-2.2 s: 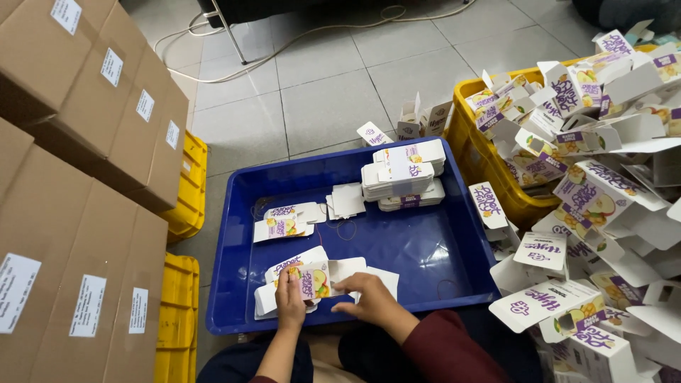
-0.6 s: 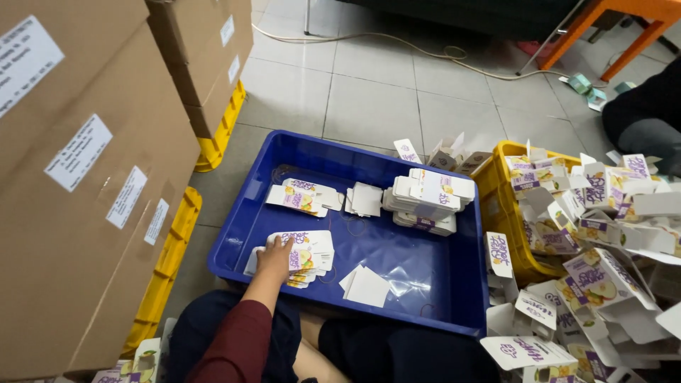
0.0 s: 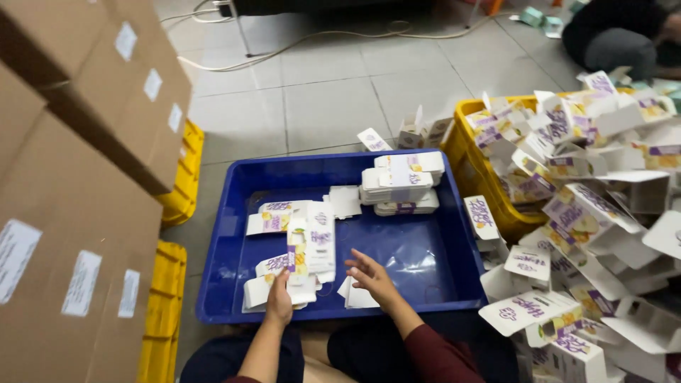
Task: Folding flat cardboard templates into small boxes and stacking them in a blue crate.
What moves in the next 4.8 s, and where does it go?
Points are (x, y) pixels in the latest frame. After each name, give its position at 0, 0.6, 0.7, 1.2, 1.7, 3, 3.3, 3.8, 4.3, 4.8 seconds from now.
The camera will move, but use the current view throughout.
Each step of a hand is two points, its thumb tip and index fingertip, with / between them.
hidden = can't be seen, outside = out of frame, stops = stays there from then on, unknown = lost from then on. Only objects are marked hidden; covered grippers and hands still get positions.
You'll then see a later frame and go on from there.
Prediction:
printed fruit carton: (311, 248) (327, 252) (328, 254) (313, 255) (331, 253) (350, 286) (338, 305) (333, 309) (336, 312) (338, 312)
left hand: (287, 276)/(295, 265) (314, 276)/(301, 250) (328, 281)/(303, 249) (319, 274)/(310, 255) (327, 271)/(273, 243) (347, 281)/(346, 260) (334, 292)/(334, 268) (332, 293)/(328, 265) (337, 294)/(333, 257) (339, 293)/(336, 258)
right hand: (351, 272)/(353, 251) (344, 275)/(344, 257) (344, 276)/(337, 265) (339, 275)/(364, 239) (351, 271)/(359, 247) (376, 271)/(364, 271) (359, 275)/(367, 255) (358, 276)/(346, 265) (350, 275)/(345, 270) (351, 276)/(346, 271)

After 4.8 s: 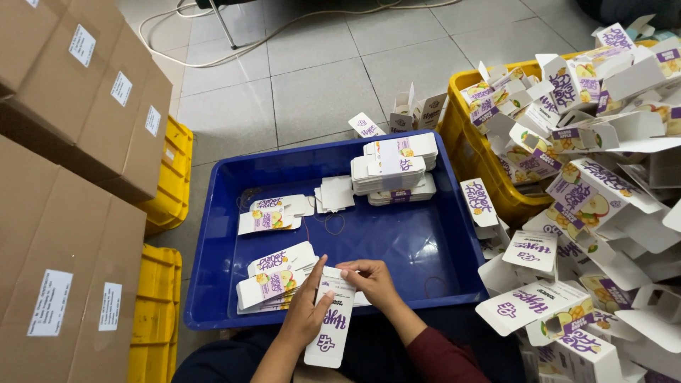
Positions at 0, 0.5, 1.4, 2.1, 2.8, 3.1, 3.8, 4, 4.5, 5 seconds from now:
printed fruit carton: (332, 314) (326, 311) (317, 296) (282, 251) (290, 250) (315, 272) (307, 264) (297, 249) (311, 264) (308, 278)
white cardboard insert: hidden hidden (364, 283) (364, 283) (350, 268) (341, 261) (336, 264) (356, 244) (344, 260) (331, 269)
left hand: (331, 294)/(326, 258) (322, 291)/(323, 263) (301, 278)/(307, 268) (297, 278)/(277, 260) (296, 272)/(291, 257) (306, 294)/(313, 273) (306, 288)/(308, 272) (302, 275)/(279, 252) (308, 282)/(294, 250) (297, 269)/(288, 245)
right hand: (344, 274)/(339, 269) (340, 292)/(334, 267) (333, 313)/(322, 270) (359, 278)/(361, 247) (356, 265)/(360, 242) (343, 269)/(346, 239) (336, 279)/(335, 248) (355, 257)/(358, 243) (345, 270)/(343, 250) (335, 281)/(333, 270)

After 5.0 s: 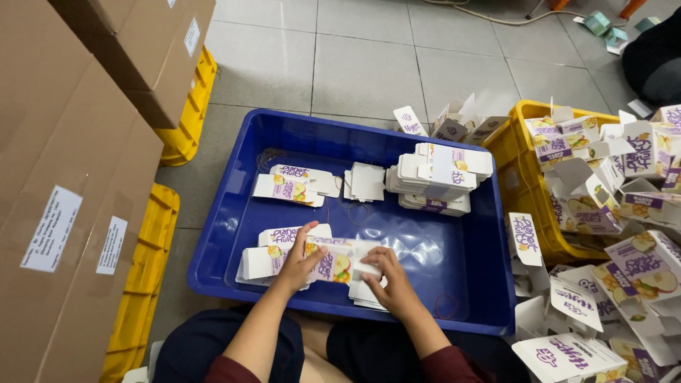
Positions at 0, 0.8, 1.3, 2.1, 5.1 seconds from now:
printed fruit carton: (266, 262) (266, 262) (266, 262) (266, 262) (307, 204)
left hand: (324, 250)/(317, 222) (326, 249)/(320, 242) (328, 248)/(328, 247) (333, 248)/(334, 249) (284, 218)/(297, 225)

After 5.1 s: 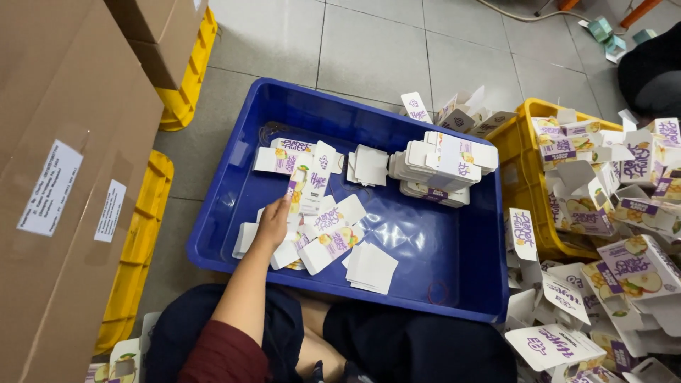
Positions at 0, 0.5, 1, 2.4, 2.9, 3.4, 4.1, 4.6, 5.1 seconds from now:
printed fruit carton: (311, 186) (312, 186) (343, 208) (343, 229) (355, 223) (352, 227) (353, 252) (340, 256) (342, 268)
left hand: (286, 198)/(298, 206) (287, 199)/(300, 203) (306, 209)/(320, 216) (327, 232)/(329, 214) (339, 223)/(331, 202) (347, 231)/(334, 192) (351, 251)/(346, 218) (340, 244)/(346, 212) (350, 267)/(354, 232)

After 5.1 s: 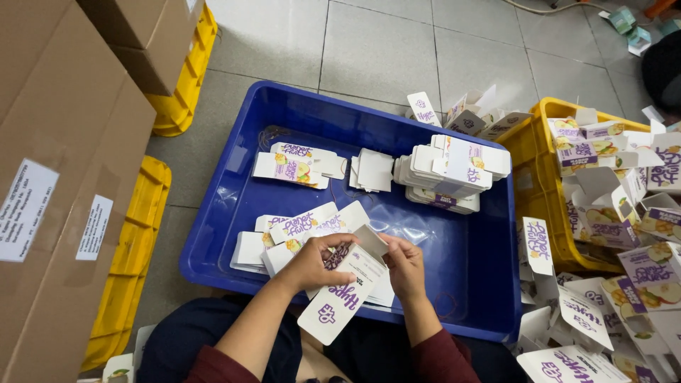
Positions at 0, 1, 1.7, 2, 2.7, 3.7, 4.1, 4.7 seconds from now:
printed fruit carton: (344, 283) (341, 284) (343, 286) (344, 281) (340, 267) (335, 209) (337, 210) (349, 231)
white cardboard insert: hidden hidden hidden hidden hidden (365, 279) (367, 274) (370, 245)
left hand: (353, 282)/(356, 244) (352, 277)/(355, 226) (354, 274)/(359, 233) (351, 262)/(351, 230) (332, 227)/(338, 224) (331, 238)/(313, 213) (333, 240)/(316, 215) (339, 261)/(338, 241)
right hand: (390, 242)/(380, 236) (374, 254)/(372, 243) (364, 259)/(366, 247) (367, 258)/(366, 236) (361, 266)/(348, 240) (377, 290)/(372, 260) (377, 275)/(374, 269) (368, 252)/(384, 213)

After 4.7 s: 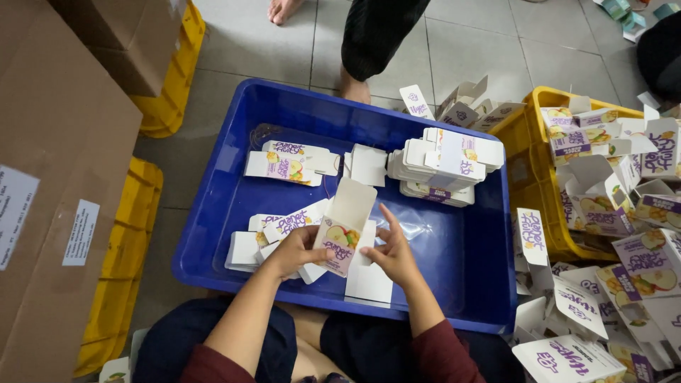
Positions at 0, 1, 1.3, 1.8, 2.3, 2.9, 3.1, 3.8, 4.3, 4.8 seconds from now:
printed fruit carton: (344, 229) (317, 208) (320, 207) (332, 219) (323, 220) (336, 232) (349, 240) (336, 227) (329, 221) (329, 229)
white cardboard insert: (365, 243) (347, 270) (336, 276) (356, 245) (353, 231) (363, 243) (370, 251) (361, 239) (416, 207) (366, 230)
left hand: (333, 259)/(333, 240) (324, 225)/(311, 218) (326, 228)/(314, 218) (330, 243)/(324, 225) (314, 253)/(321, 231) (326, 256)/(332, 236) (334, 271)/(337, 245) (332, 263)/(331, 238) (323, 251)/(312, 210) (319, 241)/(304, 201)
right hand: (363, 250)/(378, 210) (345, 297)/(339, 245) (346, 293)/(337, 263) (353, 252)/(361, 247) (347, 265)/(356, 225) (349, 252)/(352, 239) (346, 256)/(352, 244) (364, 239)/(359, 221) (405, 221)/(419, 212) (364, 246)/(370, 231)

